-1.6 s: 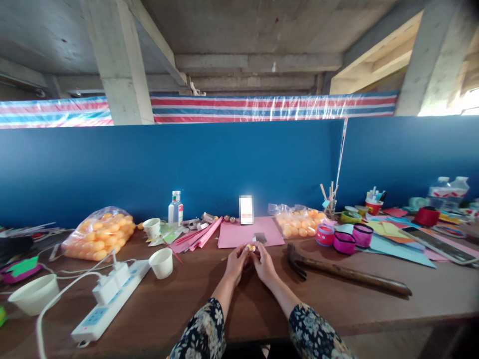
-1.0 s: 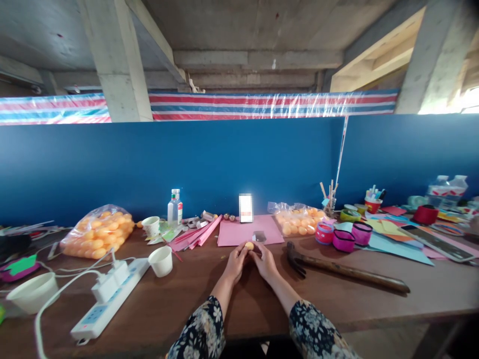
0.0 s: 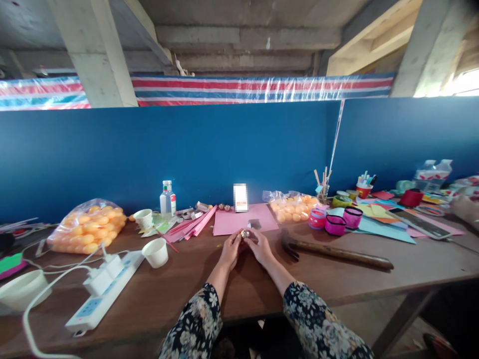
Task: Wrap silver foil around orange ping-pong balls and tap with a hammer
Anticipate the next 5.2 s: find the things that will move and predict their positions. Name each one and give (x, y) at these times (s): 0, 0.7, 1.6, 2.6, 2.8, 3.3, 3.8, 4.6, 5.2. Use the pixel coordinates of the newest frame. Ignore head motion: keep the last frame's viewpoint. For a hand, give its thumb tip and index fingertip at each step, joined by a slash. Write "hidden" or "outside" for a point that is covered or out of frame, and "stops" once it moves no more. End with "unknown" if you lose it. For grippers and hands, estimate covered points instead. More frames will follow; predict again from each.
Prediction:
right hand: (246, 239)/(245, 229) (246, 241)/(244, 231) (247, 239)/(246, 228) (246, 238)/(246, 233) (246, 238)/(245, 232) (247, 238)/(245, 231) (248, 237)/(247, 231) (247, 238)/(246, 231) (261, 220)/(259, 221)

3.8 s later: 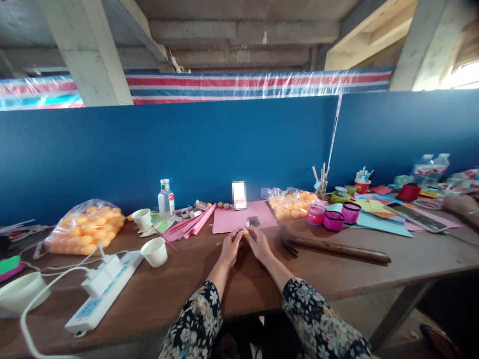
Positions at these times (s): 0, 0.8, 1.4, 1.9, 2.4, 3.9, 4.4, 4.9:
small piece of silver foil: hidden hidden hidden (250, 222) (250, 223) (243, 229) stops
right hand: (247, 234)/(245, 229) (245, 235)/(245, 229) (260, 218)/(257, 219) (253, 225)/(252, 225) (255, 218)/(254, 220) (247, 232)/(247, 233) (245, 233)/(245, 234) (244, 233)/(245, 236)

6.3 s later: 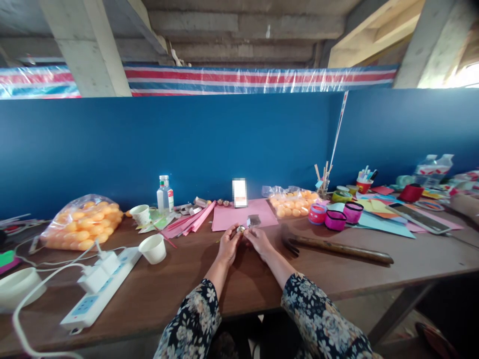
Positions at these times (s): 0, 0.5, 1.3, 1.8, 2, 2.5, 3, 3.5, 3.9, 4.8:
right hand: (244, 231)/(244, 235) (245, 232)/(245, 234) (245, 231)/(244, 227) (243, 234)/(243, 226) (242, 236)/(243, 227) (241, 236)/(242, 228) (242, 235)/(243, 227) (245, 230)/(243, 226) (247, 229)/(244, 224) (257, 223)/(254, 219)

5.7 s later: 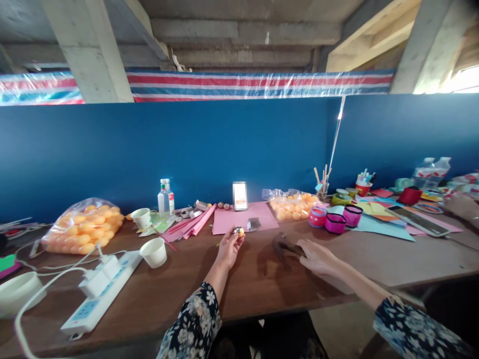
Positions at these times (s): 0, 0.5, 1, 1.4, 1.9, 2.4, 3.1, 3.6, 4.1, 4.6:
claw hammer with wooden handle: (335, 271) (293, 286) (285, 285) (284, 284) (283, 279) (282, 280) (286, 284) (286, 284) (283, 279) (283, 281)
right hand: (303, 256)/(301, 253) (262, 251)/(266, 255) (257, 247)/(261, 254) (257, 244)/(261, 251) (259, 238)/(263, 245) (259, 239)/(263, 247) stops

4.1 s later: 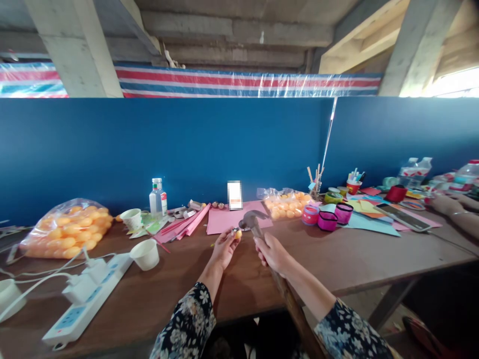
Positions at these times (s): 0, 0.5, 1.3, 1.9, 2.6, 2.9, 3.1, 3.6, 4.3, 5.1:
claw hammer with wooden handle: (278, 277) (277, 279) (276, 279) (276, 281) (273, 283) (273, 283) (272, 282) (271, 283) (319, 271) (330, 261)
right hand: (256, 238)/(260, 246) (255, 240)/(259, 249) (257, 240)/(260, 248) (254, 242)/(258, 250) (253, 242)/(258, 250) (254, 242)/(259, 250) (255, 241)/(258, 249) (253, 243)/(257, 249) (286, 244)/(288, 246) (291, 230)/(292, 225)

